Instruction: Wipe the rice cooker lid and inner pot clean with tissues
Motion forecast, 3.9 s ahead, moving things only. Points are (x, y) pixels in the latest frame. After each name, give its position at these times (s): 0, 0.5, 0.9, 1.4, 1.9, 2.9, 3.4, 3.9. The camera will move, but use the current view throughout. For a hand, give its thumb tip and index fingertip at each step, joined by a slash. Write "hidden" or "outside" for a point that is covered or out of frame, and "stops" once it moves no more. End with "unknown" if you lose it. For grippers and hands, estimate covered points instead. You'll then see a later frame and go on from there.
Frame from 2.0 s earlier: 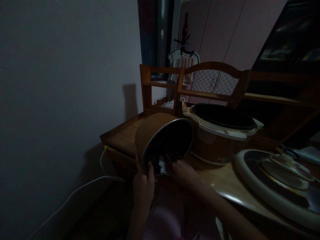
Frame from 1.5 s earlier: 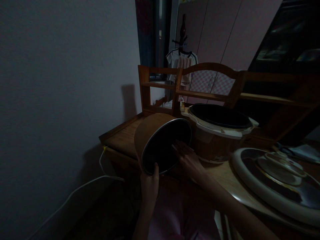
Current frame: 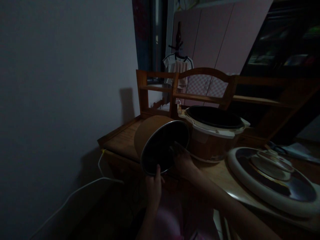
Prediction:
brown rice cooker inner pot: (162, 144) (161, 145) (163, 145) (157, 149) (157, 149) (160, 146) stops
white tissue: (173, 150) (169, 154) (164, 157) (149, 164) (154, 164) (171, 154) (164, 160) (158, 163)
left hand: (159, 166)/(163, 182) (161, 166)/(161, 179) (155, 165)/(158, 174) (136, 165)/(124, 157) (141, 165)/(135, 164) (146, 166)/(150, 174) (147, 165)/(151, 170) (145, 165)/(149, 173)
right hand: (175, 158)/(170, 148) (173, 162)/(167, 153) (166, 170)/(161, 156) (151, 174)/(146, 161) (158, 174)/(152, 161) (176, 162)/(168, 153) (170, 170)/(163, 160) (162, 172)/(156, 161)

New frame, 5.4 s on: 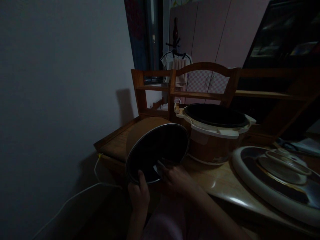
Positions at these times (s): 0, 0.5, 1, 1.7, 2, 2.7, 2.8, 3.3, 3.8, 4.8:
white tissue: (158, 168) (162, 165) (162, 166) (161, 168) (170, 159) (173, 155) (174, 152) (178, 137) (178, 136) (165, 160)
left hand: (142, 171)/(142, 171) (141, 171)/(147, 178) (142, 171)/(147, 177) (142, 171)/(148, 178) (142, 170)/(148, 177) (142, 171)/(147, 176) (141, 171)/(147, 175) (143, 171)/(147, 183) (144, 172)/(149, 178) (146, 173)/(148, 175)
right hand: (165, 177)/(159, 168) (168, 177)/(162, 167) (170, 174)/(164, 168) (169, 177)/(163, 170) (175, 167)/(168, 157) (178, 163)/(170, 152) (181, 160)/(172, 149) (182, 146)/(173, 136) (185, 146)/(176, 136) (174, 171)/(172, 173)

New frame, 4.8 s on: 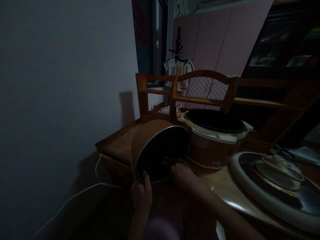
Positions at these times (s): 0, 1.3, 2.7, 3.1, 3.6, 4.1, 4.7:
white tissue: (166, 163) (174, 149) (175, 152) (173, 156) (166, 164) (174, 153) (167, 163)
right hand: (174, 173)/(172, 175) (182, 162)/(175, 154) (183, 165)/(174, 153) (179, 166)/(172, 155) (174, 174)/(171, 174) (180, 162)/(173, 153) (174, 173)/(166, 163)

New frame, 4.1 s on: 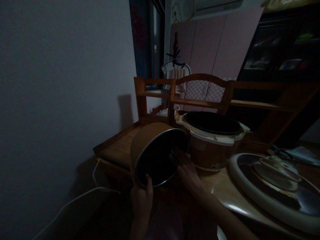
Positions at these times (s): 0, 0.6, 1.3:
white tissue: (173, 156) (166, 167) (167, 166)
right hand: (179, 165)/(172, 156) (173, 177)/(165, 167) (175, 176)/(168, 168)

